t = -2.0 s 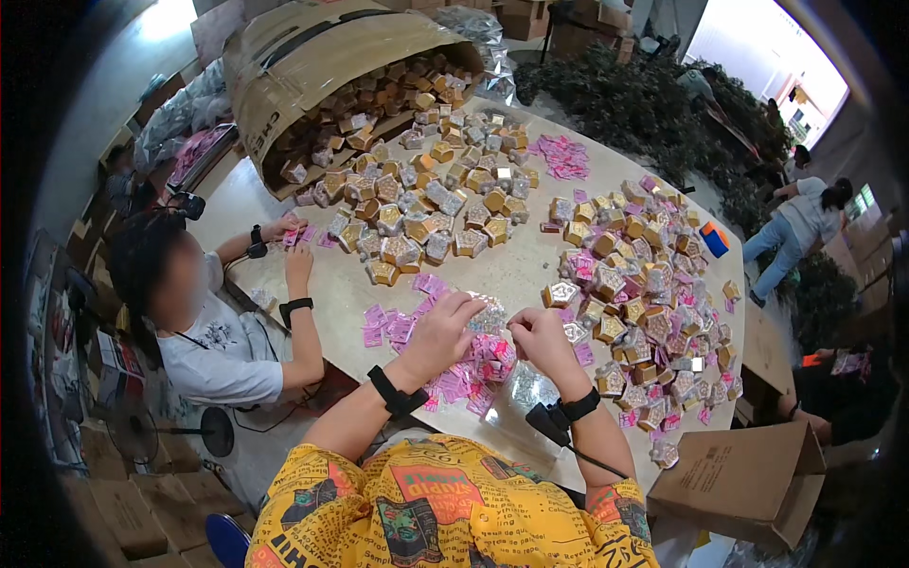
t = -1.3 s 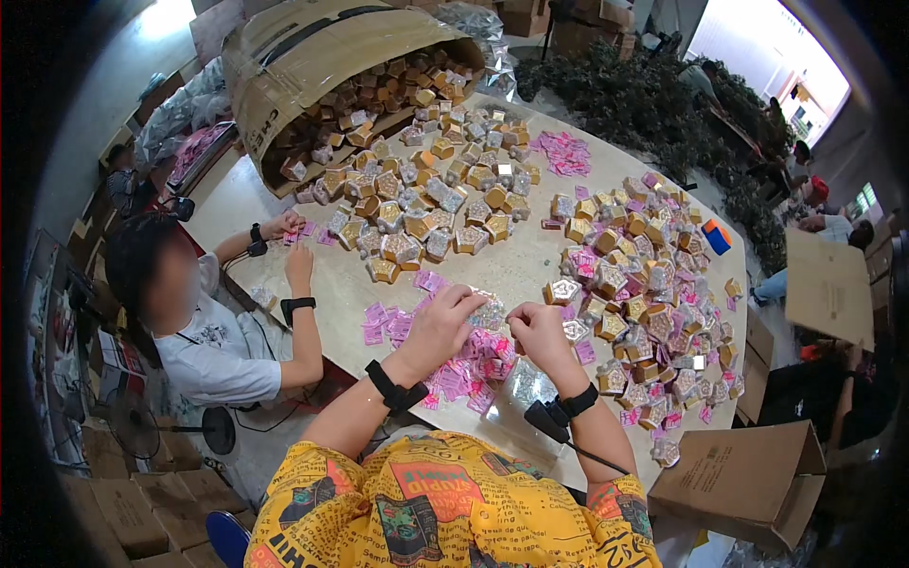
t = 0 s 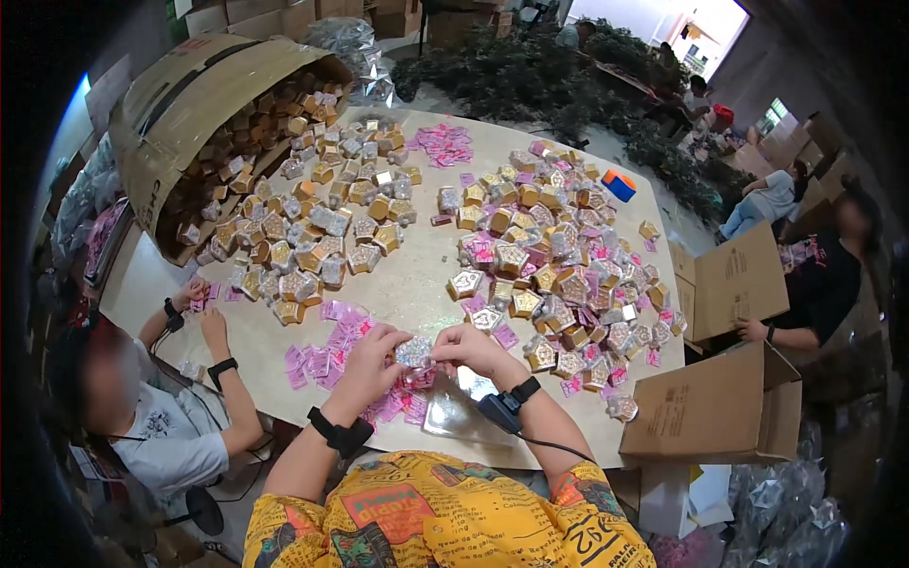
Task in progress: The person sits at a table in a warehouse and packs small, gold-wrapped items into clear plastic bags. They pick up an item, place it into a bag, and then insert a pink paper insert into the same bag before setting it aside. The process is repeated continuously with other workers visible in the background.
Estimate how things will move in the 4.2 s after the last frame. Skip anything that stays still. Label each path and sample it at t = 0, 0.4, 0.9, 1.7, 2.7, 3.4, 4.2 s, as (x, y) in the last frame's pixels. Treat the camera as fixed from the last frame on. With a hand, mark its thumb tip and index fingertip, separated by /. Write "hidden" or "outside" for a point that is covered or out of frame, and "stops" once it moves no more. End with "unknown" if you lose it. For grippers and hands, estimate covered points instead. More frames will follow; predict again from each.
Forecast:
gold and silver pentagonal ornament: (413, 352) (415, 356) (440, 355) hidden hidden hidden hidden
pink paper insert: hidden hidden hidden (413, 343) (402, 346) (423, 342) (442, 342)
left hand: (403, 366)/(409, 339) (406, 369)/(413, 341) (427, 374)/(434, 342) (417, 354)/(418, 349) (398, 350)/(404, 350) (422, 351)/(429, 357) (437, 349)/(447, 361)
right hand: (432, 352)/(436, 357) (435, 361)/(442, 360) (459, 353)/(466, 355) (472, 403)/(473, 399) (482, 388)/(484, 390) (476, 380)/(478, 389) (472, 371)/(470, 372)

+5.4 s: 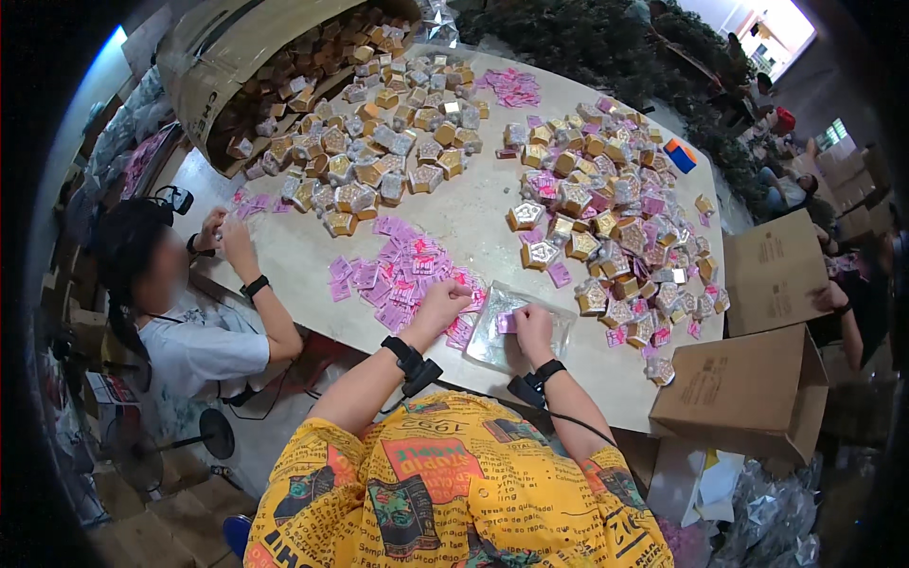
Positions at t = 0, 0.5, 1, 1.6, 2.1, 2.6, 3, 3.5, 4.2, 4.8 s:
gold and silver pentagonal ornament: hidden hidden hidden hidden (359, 195) (397, 201) (395, 201) (413, 207) (434, 216) (480, 255)
pink paper insert: (507, 324) (515, 310) (511, 316) (458, 293) hidden hidden hidden hidden hidden (493, 281)
left hand: (471, 300)/(468, 295) (505, 309)/(500, 308) (503, 302)/(506, 293) (453, 285)/(450, 289) (377, 206)/(370, 186) (402, 220)/(392, 187) (406, 226)/(392, 188) (412, 229)/(406, 187) (434, 234)/(431, 194) (478, 273)/(483, 237)
right hand: (517, 310)/(520, 314) (527, 302)/(524, 309) (523, 299)/(518, 300) (467, 286)/(465, 283) (444, 273)/(451, 274) (432, 219)/(435, 216) (419, 216)/(423, 212) (444, 226)/(450, 227) (464, 232)/(469, 238) (495, 269)/(506, 277)

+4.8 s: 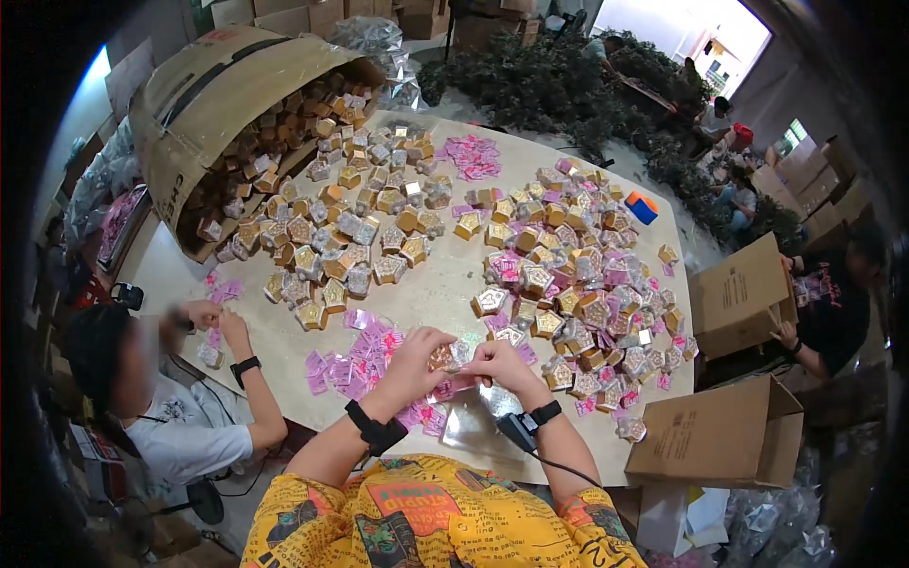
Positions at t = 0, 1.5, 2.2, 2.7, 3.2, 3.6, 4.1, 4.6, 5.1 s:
pink paper insert: hidden (363, 322) (397, 333) (439, 365) (441, 372) (440, 394) (436, 384) (429, 369) hidden
left hand: (448, 374)/(451, 341) (381, 338)/(373, 339) (394, 326)/(393, 327) (451, 355)/(449, 355) (433, 363)/(448, 352) (434, 386)/(453, 369) (427, 369)/(421, 367) (417, 341)/(413, 341) (373, 290)/(353, 280)
right hand: (464, 368)/(475, 374) (488, 419)/(487, 417) (490, 425)/(490, 420) (483, 376)/(481, 373) (455, 361)/(454, 357) (447, 373)/(442, 374) (442, 368)/(442, 364) (438, 364)/(436, 359) (449, 357)/(450, 353)

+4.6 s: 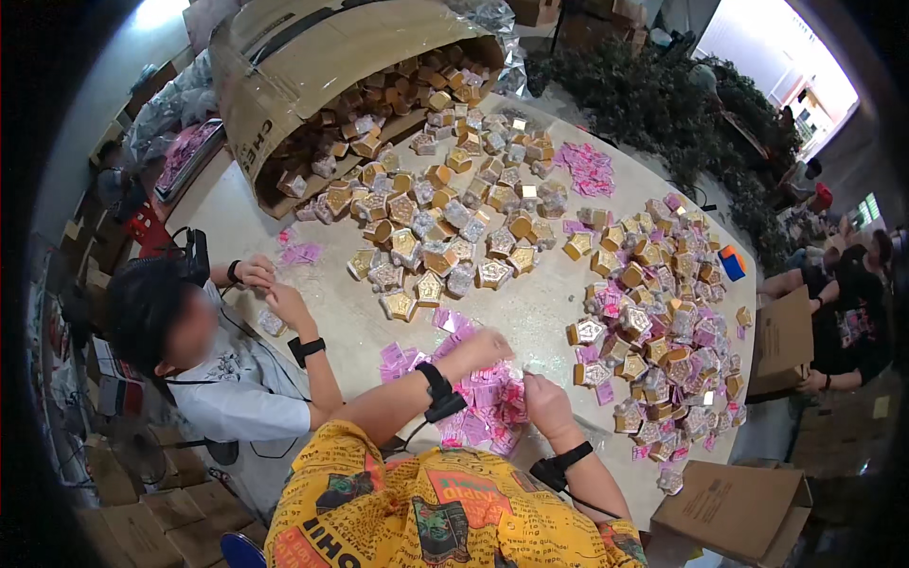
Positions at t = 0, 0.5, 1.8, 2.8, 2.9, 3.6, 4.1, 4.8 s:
gold and silver pentagonal ornament: (428, 288) (435, 288) (509, 350) (561, 385) (578, 370) hidden hidden hidden
left hand: (508, 357)/(502, 354) (469, 290)/(450, 275) (500, 360)/(514, 332) (519, 393)/(529, 359) (516, 392)/(524, 355) (484, 361)/(483, 345) (481, 349)/(472, 346) (489, 354)/(486, 353)
right hand: (527, 388)/(527, 383) (542, 385)/(544, 382) (536, 360)/(537, 360) (575, 374)/(578, 379) (599, 364)/(601, 367) (542, 437)/(541, 433) (534, 435)/(534, 434) (543, 437)/(545, 434)

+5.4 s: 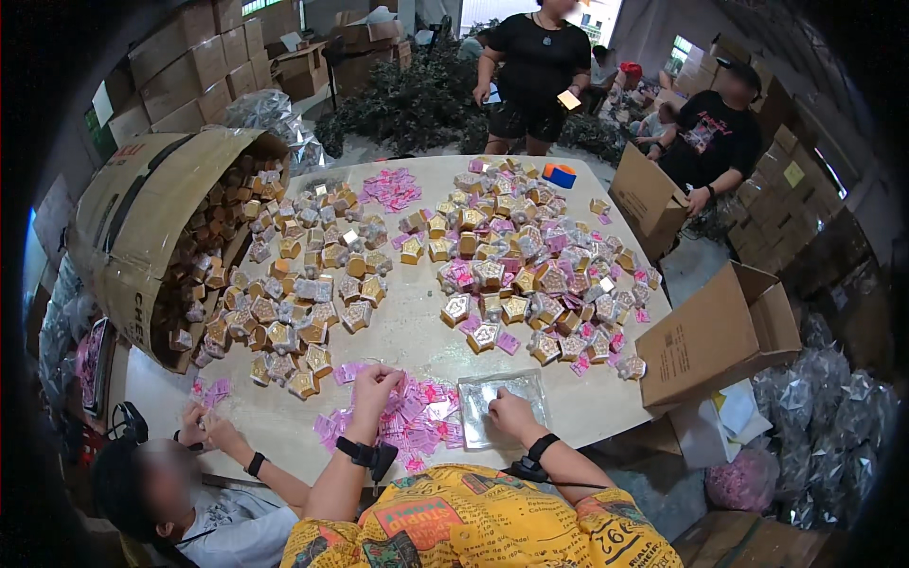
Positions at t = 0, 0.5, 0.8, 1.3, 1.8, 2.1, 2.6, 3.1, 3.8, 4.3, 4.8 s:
pink paper insert: (389, 375) (406, 383) (413, 386) (425, 388) (439, 390) (450, 394) (451, 401) (446, 400) (452, 406) (444, 404) (421, 397)
left hand: (398, 374)/(398, 377) (412, 377)/(413, 380) (415, 377)/(417, 382) (425, 377)/(426, 384) (437, 379)/(438, 385) (446, 384)/(446, 389) (444, 391)/(451, 382) (437, 391)/(433, 391) (440, 401)/(444, 391) (435, 396)/(431, 394) (420, 396)/(418, 404)
right hand: (493, 413)/(494, 413) (496, 410)/(497, 411) (493, 407)/(496, 408) (499, 395)/(500, 397) (504, 392)/(505, 391) (480, 382)/(477, 384) (463, 382)/(461, 390) (453, 389)/(448, 384) (452, 391)/(449, 393) (447, 393)/(445, 392) (434, 398)/(435, 397)

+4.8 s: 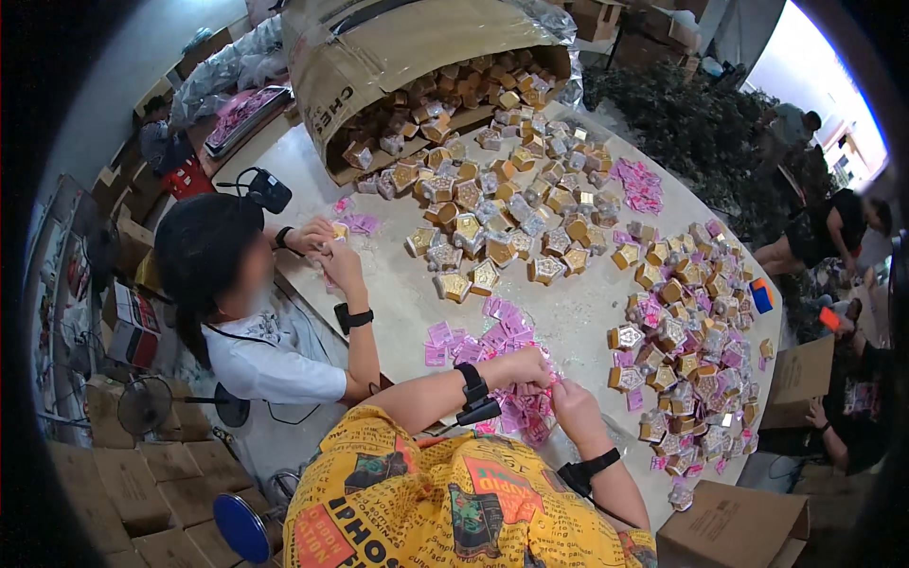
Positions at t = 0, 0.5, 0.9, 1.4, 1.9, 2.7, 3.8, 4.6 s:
gold and silver pentagonal ornament: (452, 287) (453, 279) (503, 288) (556, 318) (568, 329) (571, 348) hidden hidden
pink paper insert: hidden hidden hidden hidden hidden hidden (512, 313) (530, 332)
left hand: (548, 385)/(540, 389) (463, 290)/(468, 279) (502, 279)/(502, 280) (540, 297)/(555, 304) (549, 302)/(559, 307) (557, 322)/(563, 330) (524, 337)/(535, 328) (537, 348)/(530, 345)
right hand: (557, 396)/(559, 397) (567, 400)/(569, 397) (568, 371)/(572, 368) (576, 349)/(581, 349) (579, 356)/(584, 357) (569, 370)/(571, 375) (561, 434)/(562, 431) (556, 427)/(554, 427)

